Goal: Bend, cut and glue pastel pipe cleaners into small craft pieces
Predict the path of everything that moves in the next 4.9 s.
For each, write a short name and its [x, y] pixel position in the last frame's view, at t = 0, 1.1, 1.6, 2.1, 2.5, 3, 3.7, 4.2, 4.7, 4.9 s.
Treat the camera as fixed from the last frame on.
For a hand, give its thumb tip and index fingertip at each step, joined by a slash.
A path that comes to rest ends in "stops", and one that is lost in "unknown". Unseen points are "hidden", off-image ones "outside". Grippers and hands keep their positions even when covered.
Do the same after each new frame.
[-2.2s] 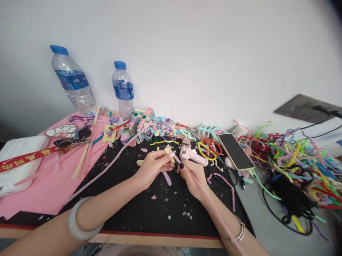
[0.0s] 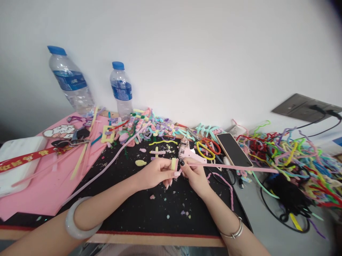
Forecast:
pink pipe cleaner: [222, 166] [213, 153] [211, 153] [205, 155] [197, 160] [204, 174] [204, 174] [202, 174] [193, 167] [193, 167]
short folded yellow pipe cleaner strip: [174, 164] hidden hidden hidden hidden [160, 178] stops
left hand: [183, 173]/[173, 178] [169, 174]/[160, 173] [174, 174]/[168, 184] [173, 178]/[167, 185] [176, 185]/[165, 188] [172, 163]/[166, 170] [171, 164]/[173, 162] [172, 162]/[171, 163] [170, 163]/[170, 159] [170, 163]/[171, 162]
right hand: [181, 161]/[184, 174] [182, 160]/[186, 173] [178, 163]/[183, 176] [180, 162]/[188, 173] [173, 169]/[181, 179] [182, 163]/[188, 176] [180, 166]/[188, 176] [178, 166]/[187, 178] [186, 158]/[189, 173] [185, 159]/[189, 173]

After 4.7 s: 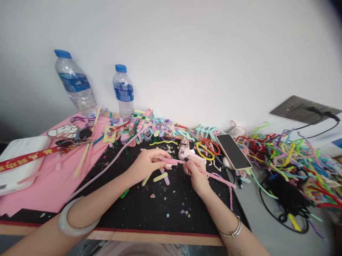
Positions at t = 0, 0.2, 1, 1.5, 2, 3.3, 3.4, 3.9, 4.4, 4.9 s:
pink pipe cleaner: [192, 166] [192, 166] [188, 178] [184, 169] [178, 174] [178, 169] [178, 170] [175, 173] [169, 161] [169, 161]
left hand: [170, 163]/[170, 159] [170, 162]/[171, 162] [171, 158]/[169, 164] [177, 188]/[167, 190] [174, 197]/[167, 197] [173, 174]/[168, 183] [173, 175]/[168, 184] [173, 181]/[164, 189] [170, 159]/[165, 169] [170, 161]/[171, 156]
right hand: [186, 158]/[189, 173] [185, 159]/[189, 173] [175, 169]/[183, 180] [177, 166]/[184, 178] [172, 173]/[180, 183] [176, 163]/[181, 178] [177, 163]/[183, 177] [170, 171]/[175, 183] [181, 164]/[185, 175] [182, 162]/[187, 172]

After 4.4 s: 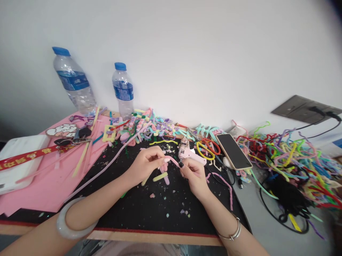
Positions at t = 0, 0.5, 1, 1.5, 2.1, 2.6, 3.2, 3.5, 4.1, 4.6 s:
pink pipe cleaner: [169, 161] [169, 161] [169, 163] [171, 163] [168, 155] [163, 154] [164, 158] [168, 170] [175, 166] [173, 163]
left hand: [170, 159]/[165, 169] [170, 160]/[171, 156] [170, 160]/[171, 159] [170, 162]/[170, 158] [169, 158]/[169, 152] [171, 156]/[170, 162] [173, 165]/[166, 171] [174, 181]/[166, 184] [174, 180]/[171, 181] [173, 169]/[173, 171]

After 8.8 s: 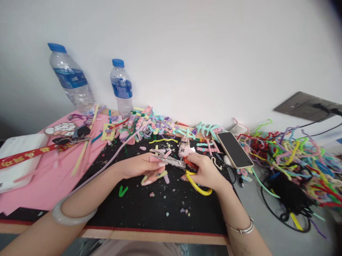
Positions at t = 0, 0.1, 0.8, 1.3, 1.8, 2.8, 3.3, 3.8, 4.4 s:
pink pipe cleaner: [159, 159] [159, 159] [155, 143] [157, 143] [158, 142] [176, 178] stops
short folded yellow pipe cleaner strip: [162, 174] [162, 174] [162, 174] [162, 174] [162, 174] [162, 174] [156, 160] [138, 166] [138, 166]
scissors with yellow and red handles: [186, 168] [186, 169] [197, 145] [205, 141] [202, 143] [208, 141] [206, 139] [204, 143] [203, 142]
small yellow oval pipe cleaner piece: [139, 161] [139, 161] [139, 161] [139, 161] [139, 161] [139, 161] [139, 161] [139, 161] [141, 150]
left hand: [168, 165]/[158, 175] [167, 164]/[157, 175] [158, 141]/[164, 144] [156, 142]/[158, 136] [156, 142]/[157, 135] [162, 157]/[163, 156] [157, 160]/[156, 163] [140, 156]/[140, 156] [140, 145]/[140, 146]
right hand: [182, 176]/[193, 170] [182, 176]/[193, 171] [197, 152]/[200, 147] [205, 147]/[208, 142] [201, 148]/[204, 144] [208, 145]/[212, 140] [208, 144]/[210, 139] [207, 145]/[208, 139] [206, 145]/[207, 138]

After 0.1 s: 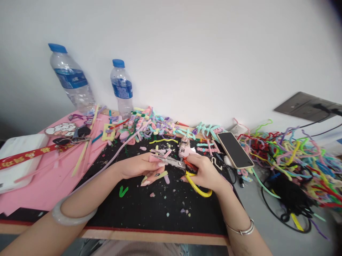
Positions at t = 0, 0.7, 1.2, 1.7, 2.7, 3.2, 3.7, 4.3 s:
pink pipe cleaner: [159, 159] [155, 143] [157, 143] [158, 142] [176, 178] stops
short folded yellow pipe cleaner strip: [162, 174] [162, 174] [162, 174] [162, 174] [162, 174] [156, 160] [138, 166] [138, 166]
scissors with yellow and red handles: [186, 169] [197, 145] [205, 141] [203, 143] [209, 141] [206, 139] [204, 143] [203, 142]
small yellow oval pipe cleaner piece: [139, 161] [139, 161] [139, 161] [139, 161] [139, 161] [139, 161] [139, 161] [141, 150]
left hand: [167, 164]/[157, 175] [158, 141]/[164, 144] [156, 142]/[158, 136] [156, 142]/[157, 135] [162, 157]/[163, 156] [158, 160]/[156, 163] [140, 155]/[140, 156] [140, 145]/[140, 146]
right hand: [182, 176]/[193, 171] [197, 152]/[200, 147] [205, 147]/[208, 142] [201, 148]/[204, 144] [208, 145]/[212, 140] [208, 144]/[211, 139] [207, 145]/[208, 139] [206, 145]/[207, 138]

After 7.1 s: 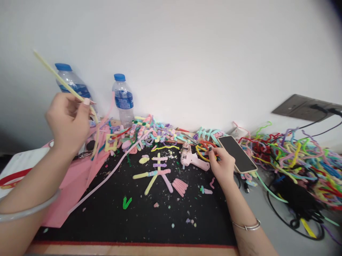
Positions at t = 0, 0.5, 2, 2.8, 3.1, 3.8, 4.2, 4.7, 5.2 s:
pink pipe cleaner: [180, 186] [180, 186] [169, 163] [162, 157] [160, 157] [156, 157] [156, 158] [157, 161] [157, 164]
long pale yellow pipe cleaner: [77, 95] [93, 100] [231, 188] [221, 191] [216, 196] [215, 198] [214, 198] [213, 202] [212, 206]
left hand: [89, 101]/[86, 100] [70, 92]/[90, 96] [171, 164]/[172, 161] [165, 159]/[166, 158] [165, 160]/[166, 158] [165, 158]/[165, 162] [166, 159]/[165, 167] [170, 164]/[167, 171] [171, 167]/[168, 173]
right hand: [211, 150]/[209, 155] [207, 154]/[204, 156] [187, 162]/[190, 164] [189, 160]/[192, 162] [183, 167]/[177, 163] [180, 169]/[174, 166] [178, 172]/[171, 169] [175, 175]/[173, 175] [174, 177]/[175, 185]

